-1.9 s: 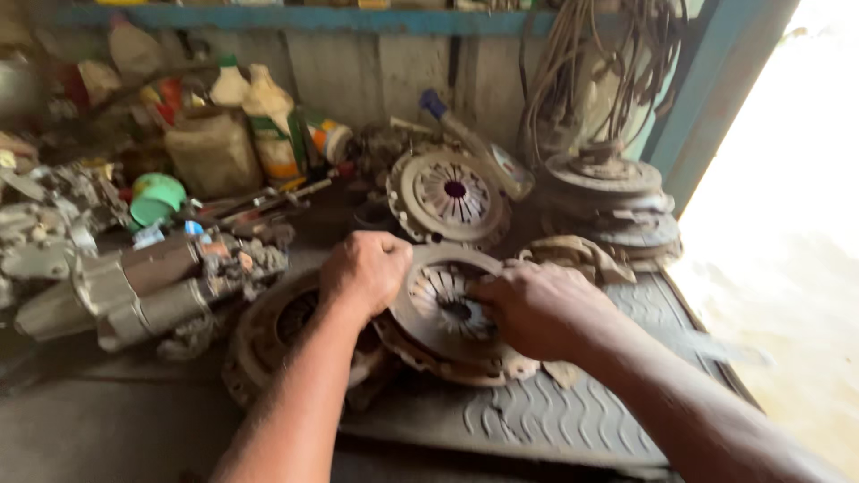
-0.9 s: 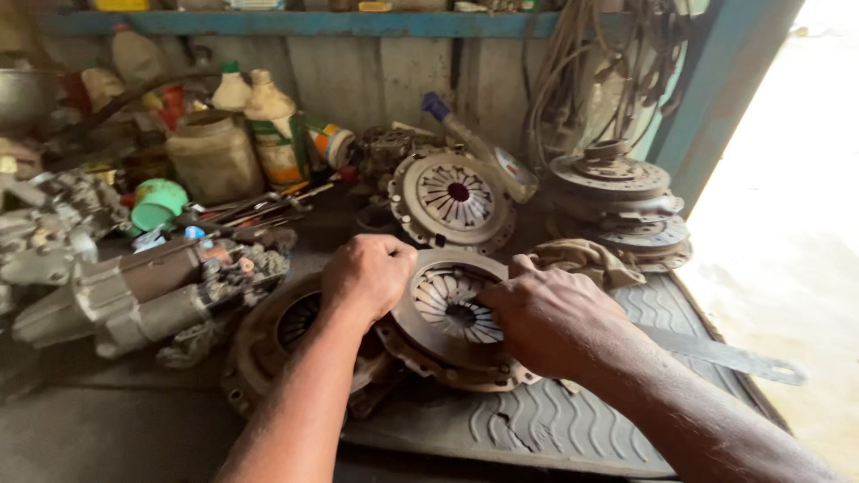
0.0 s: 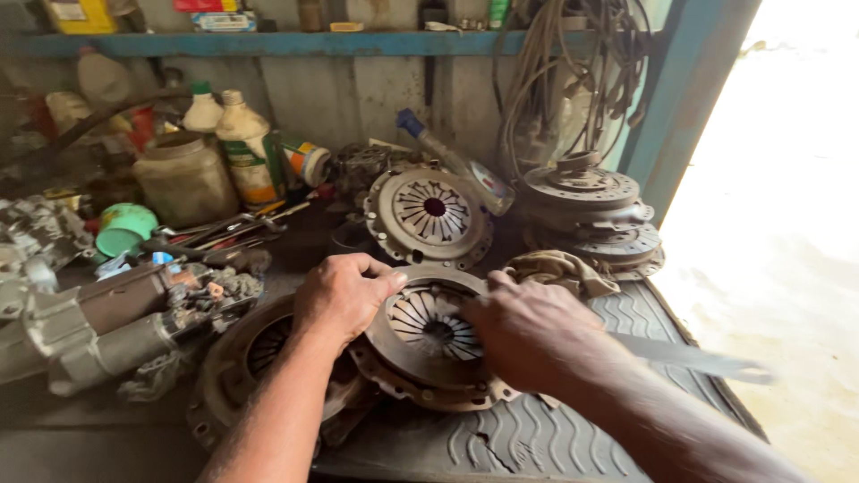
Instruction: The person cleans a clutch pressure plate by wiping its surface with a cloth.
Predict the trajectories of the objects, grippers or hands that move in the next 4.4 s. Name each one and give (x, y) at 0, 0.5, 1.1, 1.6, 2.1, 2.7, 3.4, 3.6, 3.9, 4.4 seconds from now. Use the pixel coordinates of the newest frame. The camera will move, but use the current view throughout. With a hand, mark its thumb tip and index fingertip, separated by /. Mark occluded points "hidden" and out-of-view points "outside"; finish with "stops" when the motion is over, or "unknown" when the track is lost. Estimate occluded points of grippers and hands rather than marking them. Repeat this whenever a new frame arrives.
long flat metal blade: (623, 345) (622, 348) (629, 341) (640, 337) (626, 338) (631, 331) (636, 324) (618, 322) (612, 329) (619, 339)
right hand: (500, 338)/(486, 328) (490, 329)/(496, 331) (502, 320)/(497, 329) (489, 328)/(497, 334) (475, 315)/(470, 312) (504, 296)/(480, 273) (500, 326)/(494, 340) (503, 322)/(484, 330) (483, 323)/(464, 322) (486, 341)/(457, 339)

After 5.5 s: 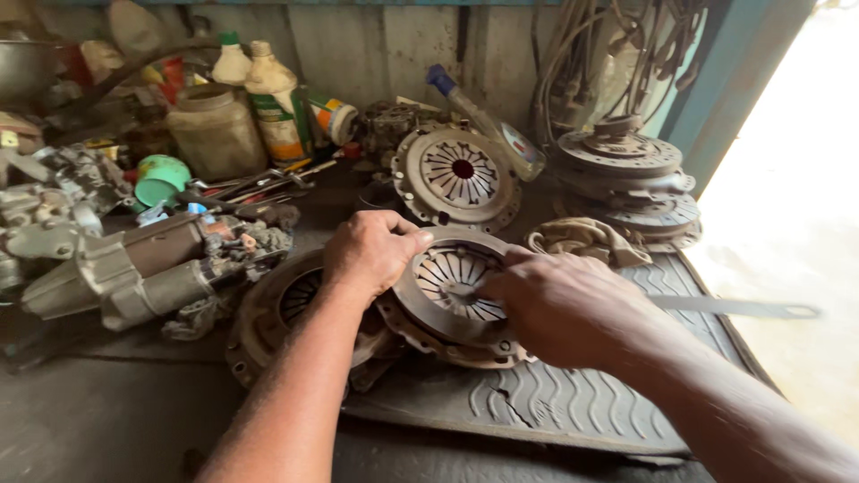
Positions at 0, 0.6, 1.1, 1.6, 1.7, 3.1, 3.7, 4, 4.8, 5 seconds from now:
long flat metal blade: (658, 302) (652, 296) (639, 294) (644, 295) (650, 292) (618, 302) (616, 300) (675, 289) (660, 288) (649, 294)
right hand: (503, 306)/(479, 300) (511, 305)/(512, 318) (514, 298)/(484, 304) (520, 296)/(516, 308) (516, 293)/(509, 304) (499, 296)/(457, 288) (499, 303)/(457, 297) (538, 290)/(494, 285) (529, 285)/(510, 298) (523, 280)/(500, 278)

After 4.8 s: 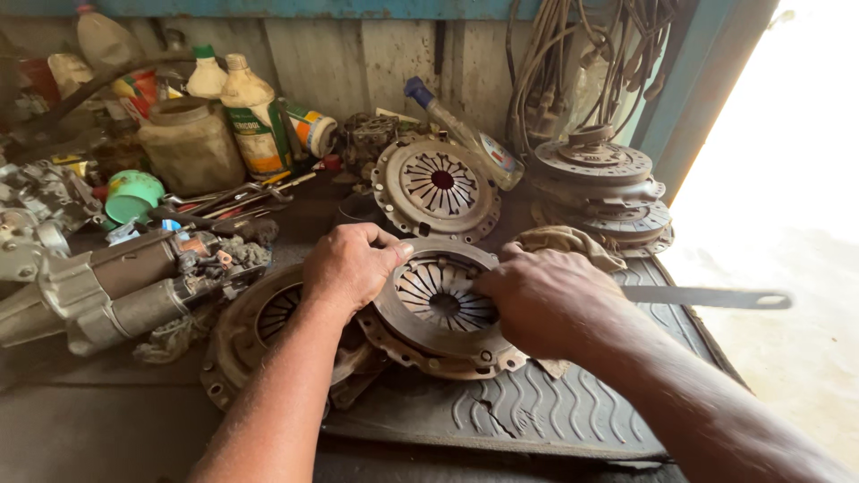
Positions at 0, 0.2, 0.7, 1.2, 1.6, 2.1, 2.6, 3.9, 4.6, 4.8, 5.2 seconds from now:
long flat metal blade: (634, 294) (624, 300) (581, 306) (544, 272) (636, 303) (609, 306) (619, 305) (598, 299) (605, 295) (614, 298) (603, 296)
left hand: (410, 248)/(397, 252) (408, 250)/(395, 252) (406, 249)/(399, 242) (380, 223)/(359, 256) (398, 241)/(390, 243) (397, 241)/(393, 240) (396, 237)/(391, 237) (397, 238)/(391, 240) stops
right hand: (507, 293)/(490, 306) (502, 288)/(480, 286) (483, 310)/(521, 296) (490, 265)/(494, 236) (496, 285)/(471, 261) (459, 301)/(420, 283) (464, 309)/(431, 300) (471, 291)/(447, 283) (478, 283)/(461, 286) (485, 290)/(481, 300) (480, 293)/(484, 293)

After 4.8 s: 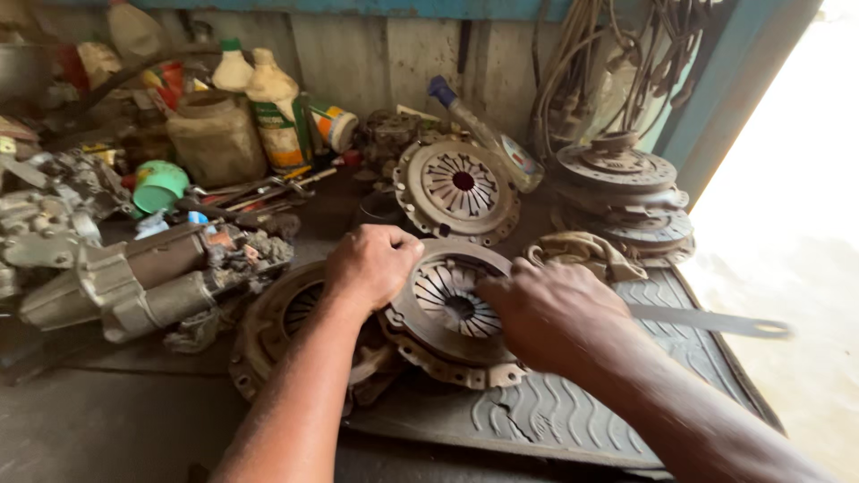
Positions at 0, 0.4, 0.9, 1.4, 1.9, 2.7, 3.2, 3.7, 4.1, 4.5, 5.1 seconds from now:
long flat metal blade: (639, 313) (628, 311) (651, 319) (650, 310) (642, 306) (632, 315) (635, 316) (635, 312) (638, 310) (617, 313) (644, 302)
right hand: (508, 299)/(503, 308) (503, 302)/(507, 302) (519, 315)/(514, 325) (525, 305)/(525, 320) (509, 295)/(510, 302) (505, 307)/(486, 313) (507, 308)/(470, 310) (499, 314)/(461, 309) (506, 314)/(484, 325) (486, 310)/(459, 307) (508, 302)/(473, 285)

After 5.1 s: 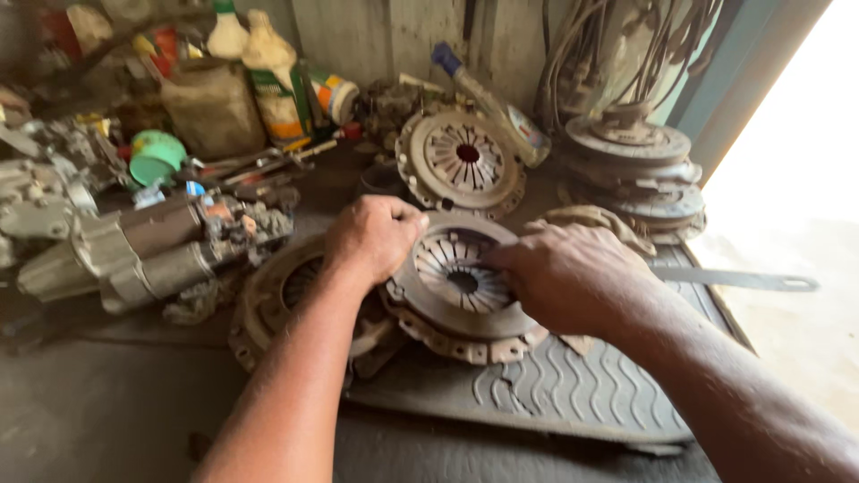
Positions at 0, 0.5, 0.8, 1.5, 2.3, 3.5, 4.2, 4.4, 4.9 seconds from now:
long flat metal blade: (659, 274) (677, 281) (695, 287) (581, 282) (664, 303) (645, 291) (631, 299) (639, 296) (630, 298)
left hand: (426, 221)/(417, 224) (430, 224)/(423, 210) (435, 230)/(423, 206) (423, 238)/(411, 225) stops
right hand: (516, 274)/(479, 257) (554, 284)/(507, 282) (562, 275)/(526, 269) (509, 286)/(526, 262) (507, 287)/(473, 251) (501, 275)/(468, 273) (492, 294)/(442, 276) (482, 289)/(443, 276) (484, 286)/(460, 293)

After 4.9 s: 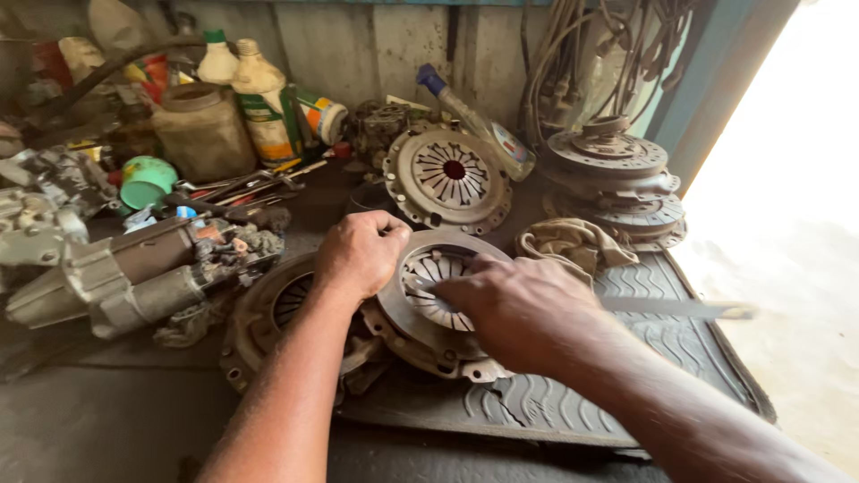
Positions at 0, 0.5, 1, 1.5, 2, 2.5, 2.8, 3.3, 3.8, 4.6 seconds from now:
long flat metal blade: (612, 305) (625, 299) (642, 296) (636, 291) (636, 292) (630, 292) (646, 301) (642, 297) (640, 299) (608, 299)
right hand: (473, 297)/(451, 304) (480, 292)/(434, 287) (469, 308)/(444, 302) (491, 305)/(471, 301) (487, 303)/(467, 303) (487, 297)/(459, 299) (506, 311)/(485, 315) (480, 310)/(461, 310) (465, 318)/(441, 306) (469, 307)/(438, 298)

